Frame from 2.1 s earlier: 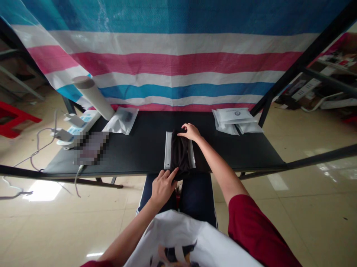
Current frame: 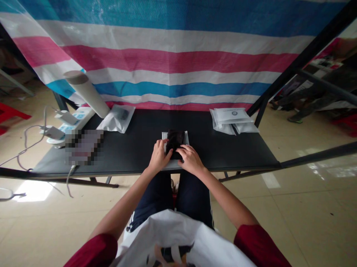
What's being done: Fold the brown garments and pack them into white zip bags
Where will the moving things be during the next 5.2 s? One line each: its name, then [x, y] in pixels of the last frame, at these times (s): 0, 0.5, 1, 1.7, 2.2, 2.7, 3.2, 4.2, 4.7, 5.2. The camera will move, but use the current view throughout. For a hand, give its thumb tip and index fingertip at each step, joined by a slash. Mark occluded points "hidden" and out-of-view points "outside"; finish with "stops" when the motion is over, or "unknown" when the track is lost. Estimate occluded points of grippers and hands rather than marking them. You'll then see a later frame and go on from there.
dark brown garment: [175, 145] [176, 142] [176, 143] [175, 148] [176, 148] [191, 143] [183, 151] [180, 150] hidden hidden
white zip bag with logo: [175, 151] [175, 151] [175, 151] [177, 155] [176, 157] [165, 154] [166, 147] [165, 153] [170, 154] [171, 153]
left hand: [171, 150]/[169, 142] [169, 146]/[168, 147] [172, 141]/[168, 139] [190, 159]/[186, 163] [193, 163]/[190, 161] [180, 158]/[177, 158] [175, 148]/[176, 154] [176, 149]/[175, 154] [182, 149]/[180, 153] [186, 178]/[183, 166]
right hand: [180, 159]/[175, 151] [180, 149]/[181, 142] [181, 142]/[184, 141] [177, 150]/[178, 146] [174, 147]/[176, 145] [195, 139]/[194, 141] [183, 150]/[182, 146] [177, 148]/[178, 149] [177, 146]/[177, 149] [187, 159]/[190, 161]

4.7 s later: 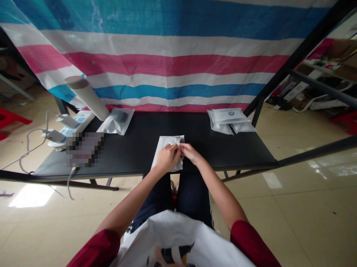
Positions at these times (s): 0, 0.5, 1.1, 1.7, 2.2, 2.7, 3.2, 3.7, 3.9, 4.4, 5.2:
white zip bag with logo: [168, 154] [169, 153] [167, 156] [172, 156] [235, 157] [254, 146] [258, 146] stops
white translucent zip bag: [117, 121] [117, 121] [117, 121] [117, 121] [117, 121] [117, 121] [117, 121] [120, 122] [132, 126] [167, 148] [169, 151]
left hand: [180, 149]/[179, 153] [185, 178]/[182, 166] [182, 173]/[185, 173] [186, 173]/[188, 174] [174, 174]/[176, 164] [161, 167]/[162, 156] [127, 119]/[119, 111] [125, 122]/[117, 116] [137, 126]/[130, 122] [174, 150]/[165, 145] [177, 131]/[176, 134]
right hand: [175, 147]/[175, 149] [185, 159]/[188, 161] [181, 160]/[188, 159] [178, 140]/[181, 141] [245, 155]/[241, 153] [263, 139]/[269, 135] [227, 147]/[226, 150] [229, 147]/[226, 151] [229, 148]/[226, 151] [227, 147]/[225, 152] [179, 132]/[178, 138]

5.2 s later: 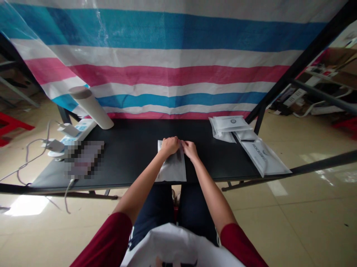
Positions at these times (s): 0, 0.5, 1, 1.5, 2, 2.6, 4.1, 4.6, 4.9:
dark brown garment: hidden hidden hidden hidden [178, 156] [200, 158] [190, 155] [182, 156] [187, 156]
left hand: [179, 140]/[178, 143] [177, 141]/[178, 142] [177, 141]/[178, 142] [179, 144]/[179, 140] [173, 161]/[171, 149] [178, 164]/[176, 152] [190, 154]/[185, 150] [167, 156]/[166, 150] [184, 153]/[178, 149]
right hand: [181, 141]/[180, 146] [182, 153]/[181, 158] [181, 177]/[180, 185] [188, 170]/[185, 167] [175, 160]/[177, 161] [204, 156]/[202, 155] [195, 149]/[194, 155] [193, 152]/[196, 156] [193, 151]/[195, 156]

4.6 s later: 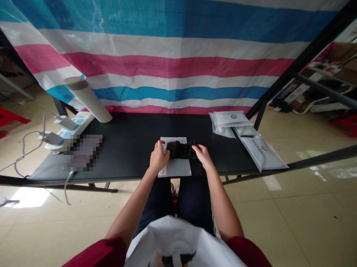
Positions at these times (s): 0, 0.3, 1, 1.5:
dark brown garment: [181, 151] [186, 151] [174, 150] [176, 150]
left hand: [166, 150]/[165, 144] [183, 147]/[177, 144] [154, 148]/[151, 139] [152, 150]/[158, 141]
right hand: [193, 146]/[196, 151] [192, 146]/[194, 151] [193, 146]/[195, 150] [199, 148]/[197, 140]

